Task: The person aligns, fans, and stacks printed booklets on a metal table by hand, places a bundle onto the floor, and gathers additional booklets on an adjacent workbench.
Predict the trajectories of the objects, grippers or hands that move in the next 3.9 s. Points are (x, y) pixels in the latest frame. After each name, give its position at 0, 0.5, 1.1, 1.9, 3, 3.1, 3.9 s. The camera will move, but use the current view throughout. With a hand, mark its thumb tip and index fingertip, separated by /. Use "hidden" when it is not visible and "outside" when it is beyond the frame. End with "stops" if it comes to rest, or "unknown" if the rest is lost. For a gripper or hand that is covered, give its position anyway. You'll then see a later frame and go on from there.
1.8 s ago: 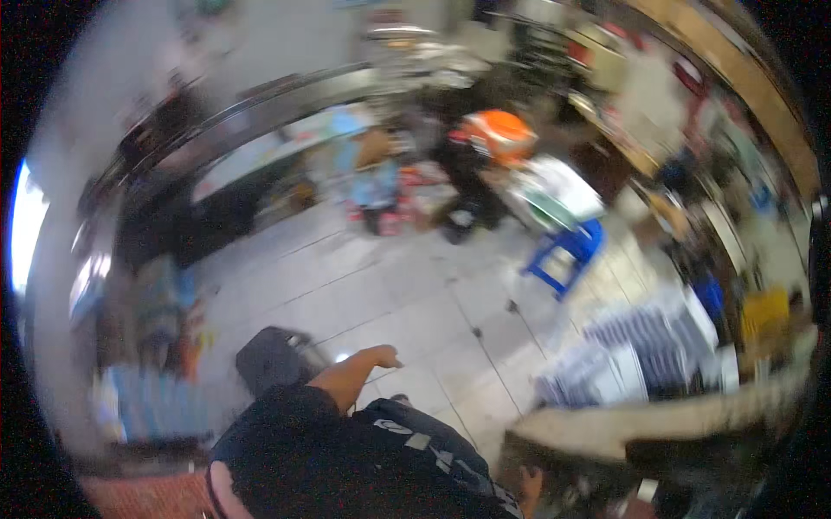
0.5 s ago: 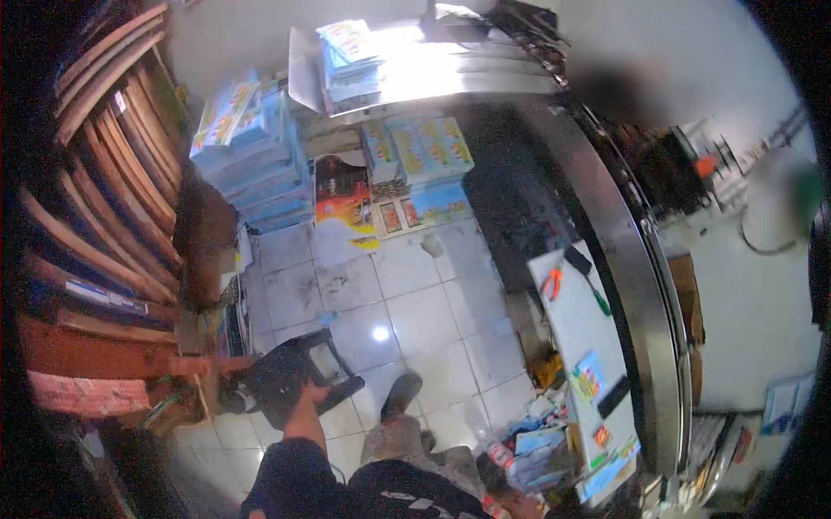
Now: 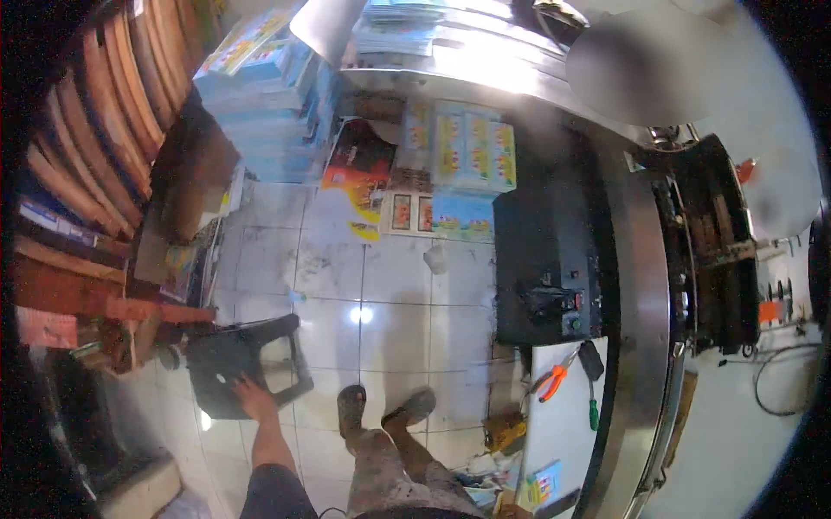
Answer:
black plastic stool: (241, 368) (307, 404) (307, 396) (307, 382) hidden hidden hidden
thick stack of blue printed booklets: (396, 26) (396, 26) (396, 26) (396, 26) (386, 14) (387, 12) (368, 20)
left hand: (262, 392)/(245, 374) (346, 444)/(336, 432) (308, 255)/(305, 255) (379, 278)/(362, 284) (365, 7)/(359, 17) (364, 5)/(359, 15) (344, 16)/(348, 28)
right hand: (495, 518)/(500, 508) (520, 425)/(519, 408) (541, 39)/(549, 39) (508, 7)/(511, 17) (399, 8)/outside (404, 2)/outside (408, 16)/(412, 0)

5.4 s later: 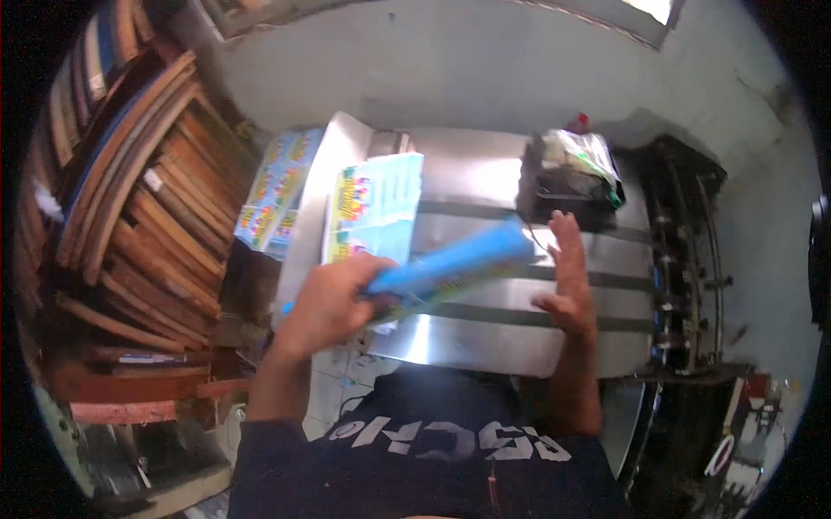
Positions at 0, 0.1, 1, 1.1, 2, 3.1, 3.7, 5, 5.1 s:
thick stack of blue printed booklets: (415, 275) (471, 314) (505, 318) (505, 318) (507, 330) (505, 331) (514, 334) (365, 240) (367, 240)
left hand: (386, 300)/(393, 269) (449, 333)/(462, 308) (435, 345)/(412, 283) (438, 341)/(408, 285) (433, 332)/(411, 290) (434, 331)/(413, 288) (441, 311)/(425, 307) (348, 237)/(347, 229) (348, 239)/(349, 229)
right hand: (527, 301)/(570, 216) (557, 340)/(586, 264) (574, 340)/(599, 300) (577, 340)/(600, 301) (603, 344)/(604, 302) (578, 348)/(589, 291) (612, 351)/(598, 302) (375, 219)/(386, 232) (374, 225)/(389, 234)

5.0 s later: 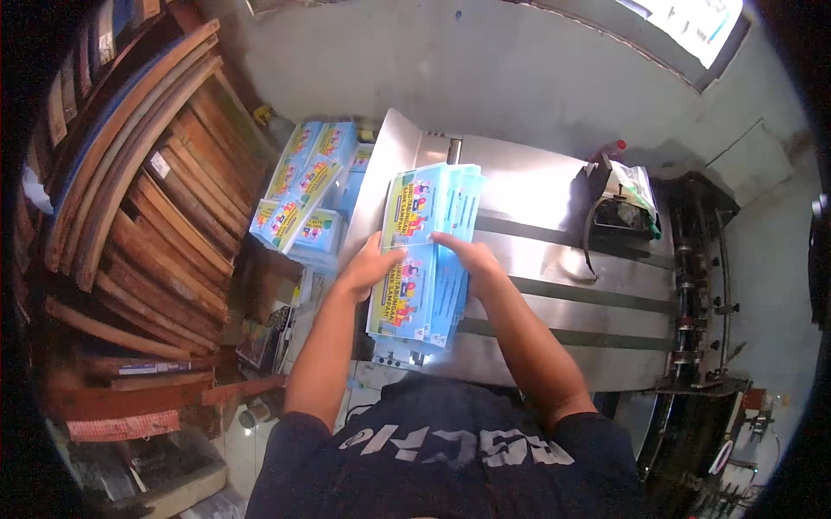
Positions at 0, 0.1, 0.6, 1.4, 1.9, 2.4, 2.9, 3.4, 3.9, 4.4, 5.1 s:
thick stack of blue printed booklets: (421, 253) (421, 253) (439, 272) (527, 368) (551, 359) stops
left hand: (405, 251)/(399, 239) (405, 252)/(400, 240) (430, 281)/(421, 263) (406, 321)/(458, 319) (445, 337)/(462, 304) (470, 346)/(468, 311) (471, 348)/(469, 312) (470, 353)/(469, 310) (468, 359)/(468, 317) stops
right hand: (439, 235)/(441, 246) (434, 239)/(441, 247) (443, 267)/(463, 242) (650, 322)/(636, 281) (641, 348)/(617, 312) (614, 372)/(614, 323) (616, 359)/(618, 319) (618, 359)/(626, 344) (609, 347)/(610, 341) (603, 351)/(603, 338) (599, 358)/(604, 341)

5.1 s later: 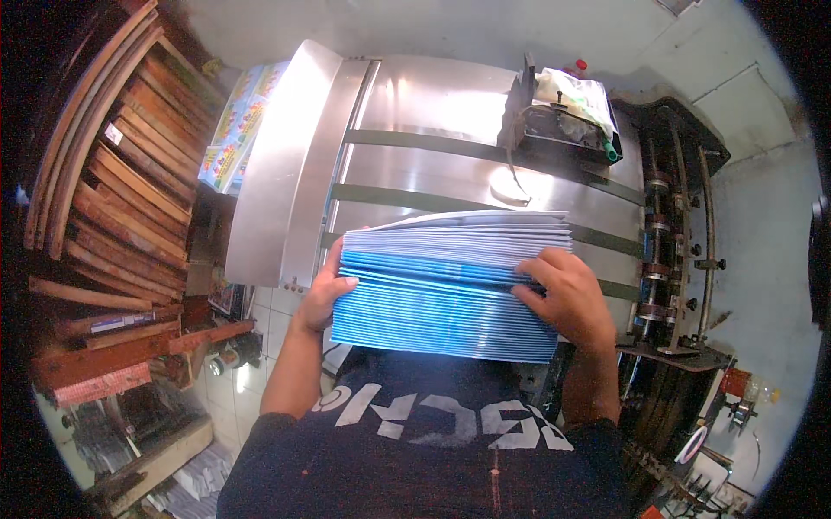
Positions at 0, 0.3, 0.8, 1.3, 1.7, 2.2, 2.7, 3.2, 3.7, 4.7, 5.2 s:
thick stack of blue printed booklets: (451, 288) (453, 286) (453, 282) (453, 283) (454, 289) (454, 289) (456, 266) (453, 265) (451, 271) stops
thin blue printed booklet bundle: hidden hidden hidden (465, 271) (618, 281) (607, 275) stops
left hand: (353, 283)/(366, 232) (354, 284)/(365, 233) (347, 284)/(358, 234) (354, 283)/(367, 229) (351, 271)/(367, 240) (351, 256)/(367, 237) (354, 233)/(366, 224) (359, 229)/(371, 214) stops
right hand: (520, 294)/(527, 273) (513, 295)/(522, 268) (549, 299)/(554, 267) (540, 289)/(545, 278) (629, 335)/(619, 333) (612, 312)/(639, 312) (520, 337)/(518, 314) (499, 339)/(495, 310) (472, 316)/(475, 300) (465, 316)/(468, 288) (466, 313)/(475, 292)

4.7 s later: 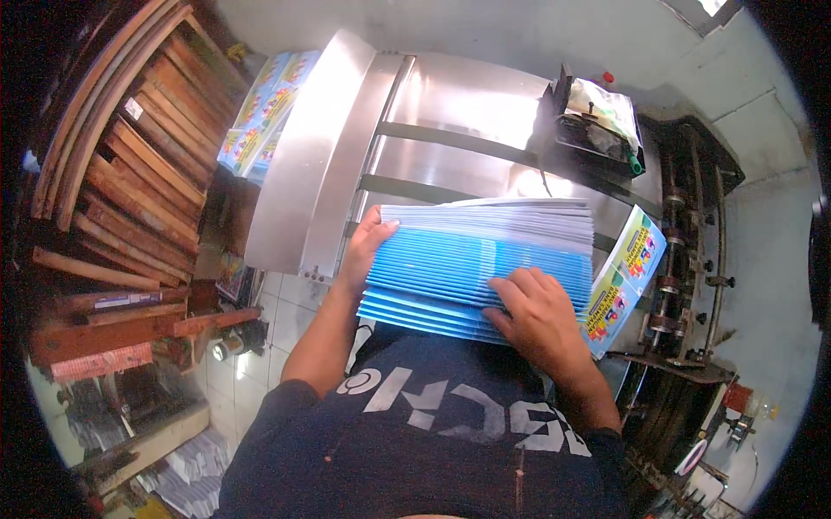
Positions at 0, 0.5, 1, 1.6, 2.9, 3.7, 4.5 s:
thick stack of blue printed booklets: (476, 269) (477, 269) (476, 270) (464, 274) (481, 264) (467, 288) (469, 280)
small bundle of blue printed booklets: hidden (449, 290) (450, 291) (635, 253) (635, 265) stops
right hand: (491, 313)/(496, 286) (492, 311)/(502, 290) (496, 318)/(501, 287) (660, 332)/(664, 321) (545, 325)/(553, 264) (542, 330)/(561, 239) (587, 268)/(557, 260)

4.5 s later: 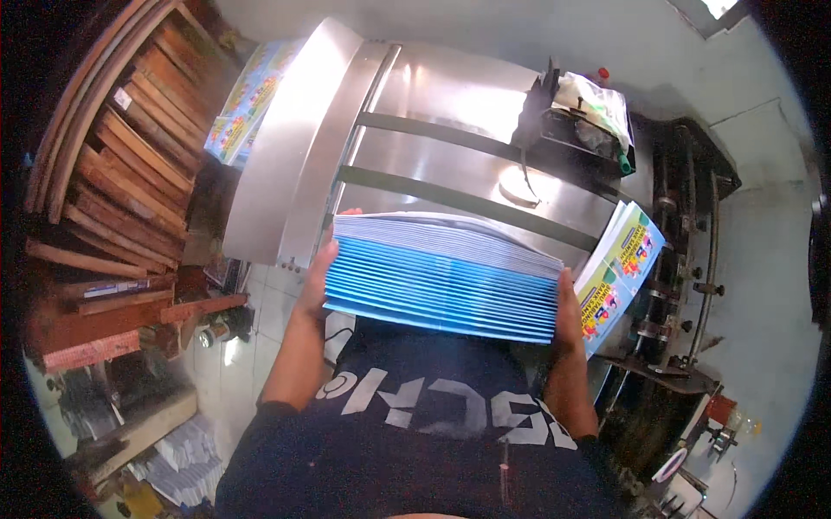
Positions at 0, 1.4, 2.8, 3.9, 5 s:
thick stack of blue printed booklets: (445, 278) (439, 285) (435, 280) (430, 265) (386, 183)
bundle of blue printed booklets: hidden (439, 243) (439, 238) (603, 162) (542, 199)
left hand: (332, 240)/(354, 214) (335, 272)/(348, 222) (339, 258)/(343, 218) (389, 291)/(391, 264) (369, 188)/(369, 187)
right hand: (570, 270)/(539, 260) (471, 264)/(468, 229) (467, 284)/(476, 229) (609, 208)/(623, 172) (550, 227)/(522, 207)

